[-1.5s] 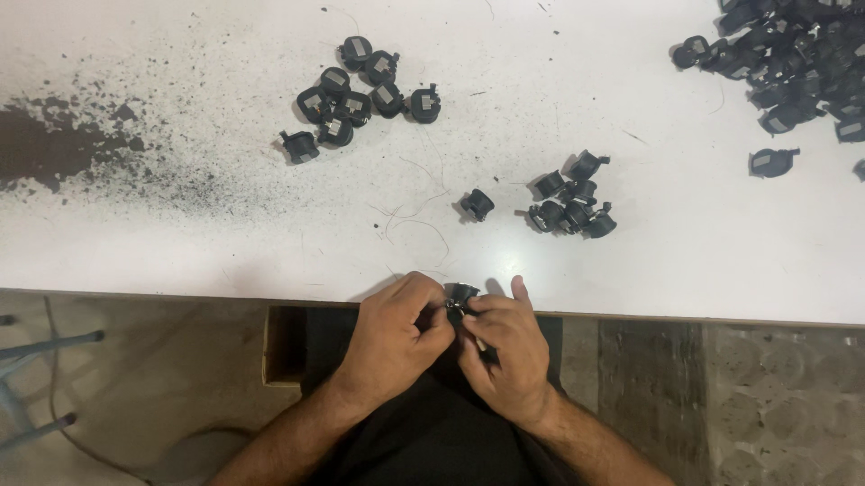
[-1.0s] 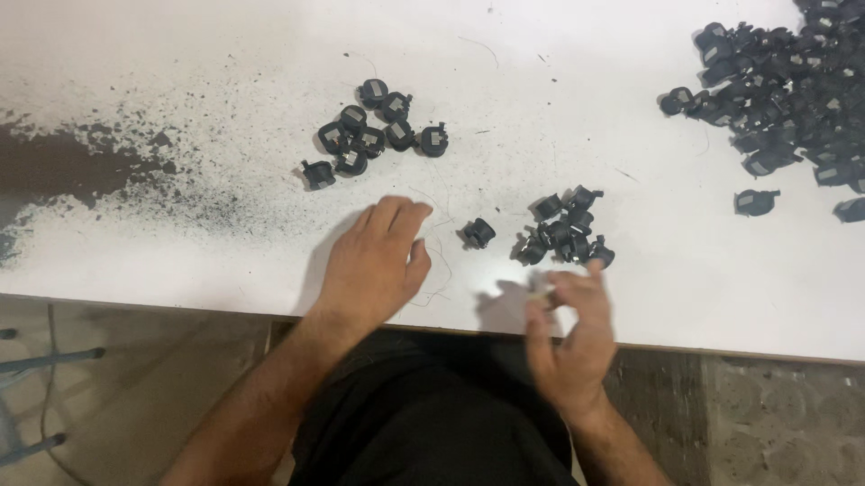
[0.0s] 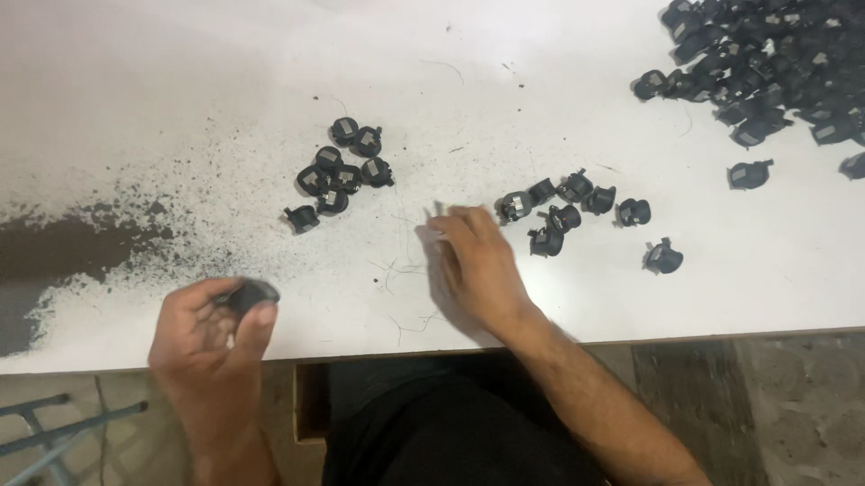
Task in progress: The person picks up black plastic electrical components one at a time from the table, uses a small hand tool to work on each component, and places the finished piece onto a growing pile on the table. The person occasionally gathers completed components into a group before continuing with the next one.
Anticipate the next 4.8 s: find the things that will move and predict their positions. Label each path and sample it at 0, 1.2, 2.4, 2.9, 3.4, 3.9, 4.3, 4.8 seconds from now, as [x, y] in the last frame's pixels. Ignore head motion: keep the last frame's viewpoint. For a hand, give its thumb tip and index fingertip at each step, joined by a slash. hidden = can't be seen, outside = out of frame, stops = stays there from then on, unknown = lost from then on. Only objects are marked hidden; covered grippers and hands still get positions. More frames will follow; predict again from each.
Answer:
metal tweezers: [438, 229] [484, 306] [492, 328] [472, 350] [477, 360] [464, 351] [465, 337] [474, 291]
black plastic bobbin: [251, 298] [463, 323] [455, 323] [455, 323] [458, 326] [455, 324] [457, 323] [454, 317]
left hand: [262, 297]/[233, 280] [459, 331]/[454, 324] [444, 339]/[440, 335] [444, 347]/[443, 349] [448, 337]/[446, 337] [444, 338]/[444, 335] [442, 340]/[446, 333] [439, 334]/[430, 316]
right hand: [442, 249]/[433, 228] [464, 346]/[475, 321] [478, 352]/[477, 338] [469, 357]/[472, 349] [467, 361]/[470, 353] [465, 362]/[470, 363] [469, 351]/[467, 349] [456, 338]/[468, 301]

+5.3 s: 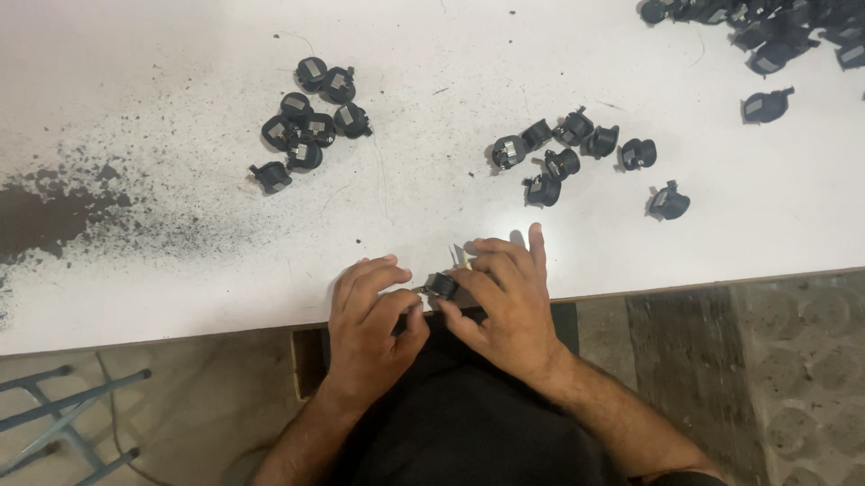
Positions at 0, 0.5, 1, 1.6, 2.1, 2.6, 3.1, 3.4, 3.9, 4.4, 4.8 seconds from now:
metal tweezers: [461, 258] [460, 260] [458, 317] [511, 255] [483, 267] [459, 259] [467, 261] [470, 263] [462, 315] [465, 322] [465, 323]
black plastic bobbin: [441, 286] [441, 290] [448, 291] [479, 235] [524, 188] stops
black plastic bobbin: [272, 177] [272, 177] [272, 177] [272, 177] [358, 243] [432, 288] [445, 288] [442, 287] stops
left hand: [415, 305]/[412, 300] [421, 293]/[414, 288] [432, 305]/[422, 303] [389, 261]/[368, 250] [369, 251]/[349, 221] [415, 304]/[420, 256] [424, 305]/[433, 278] [432, 318]/[430, 300] [429, 306]/[425, 295] [438, 303]/[437, 303] [430, 300]/[425, 295]
right hand: [448, 307]/[453, 275] [448, 311]/[454, 279] [459, 328]/[461, 315] [508, 264]/[512, 252] [483, 304]/[477, 279] [447, 309]/[452, 278] [453, 308]/[461, 279] [452, 305]/[462, 279] [459, 321]/[464, 311] [455, 317]/[458, 306] [457, 321]/[459, 317]

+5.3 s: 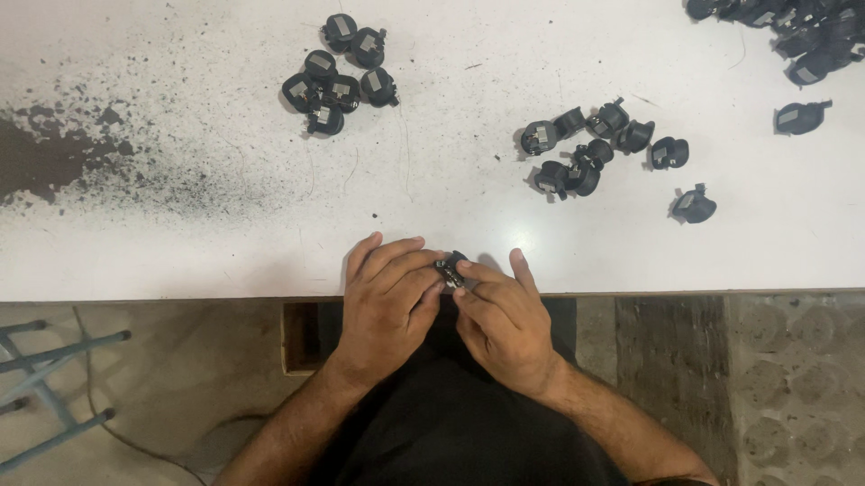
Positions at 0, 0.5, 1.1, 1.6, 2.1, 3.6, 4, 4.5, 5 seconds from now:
metal tweezers: [469, 292] [476, 239] [472, 249] [477, 249] [468, 305] [466, 255] [472, 256] [475, 298] [465, 306]
black plastic bobbin: [453, 269] [455, 266] [454, 275] [458, 277] [460, 281] [527, 182] stops
black plastic bobbin: [324, 120] [324, 120] [324, 120] [324, 120] [324, 120] [438, 282] [451, 273] stops
left hand: [439, 288]/[442, 278] [432, 276]/[430, 260] [442, 284]/[443, 280] [433, 288]/[429, 281] [442, 299]/[435, 295] [455, 291]/[429, 272] [450, 290]/[447, 288] [440, 298]/[428, 286] [434, 291]/[428, 297]
right hand: [460, 300]/[462, 303] [455, 288]/[469, 250] [452, 298]/[465, 265] [461, 300]/[472, 266] [471, 317]/[475, 312] [449, 302]/[459, 273] [448, 299]/[466, 276] [471, 312]/[475, 303] [459, 308]/[465, 300]

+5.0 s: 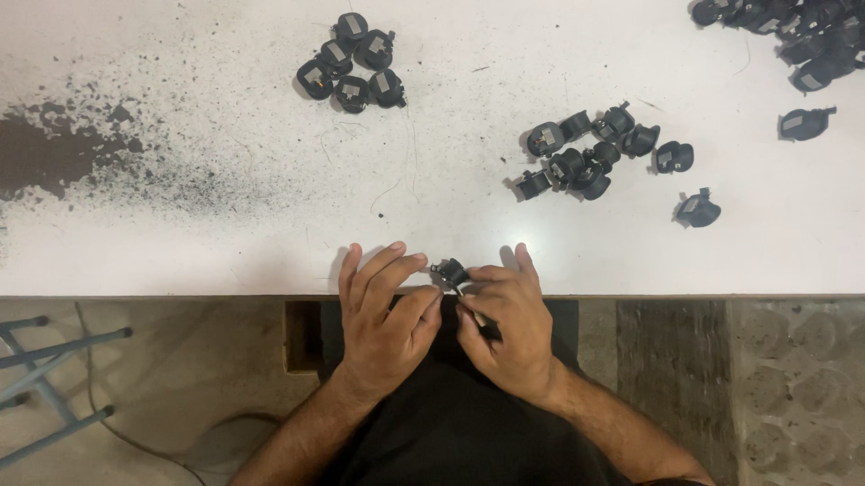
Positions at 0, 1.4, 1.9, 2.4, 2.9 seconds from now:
metal tweezers: [469, 306] [472, 313] [463, 308] [461, 299] [471, 245]
left hand: [438, 292]/[432, 297] [450, 299]/[445, 301] [435, 293]/[433, 289] [436, 295]/[437, 293] [424, 283]/[425, 265]
right hand: [462, 309]/[469, 301] [461, 311]/[469, 305] [461, 315]/[467, 315] [458, 310]/[461, 313] [454, 297]/[465, 256]

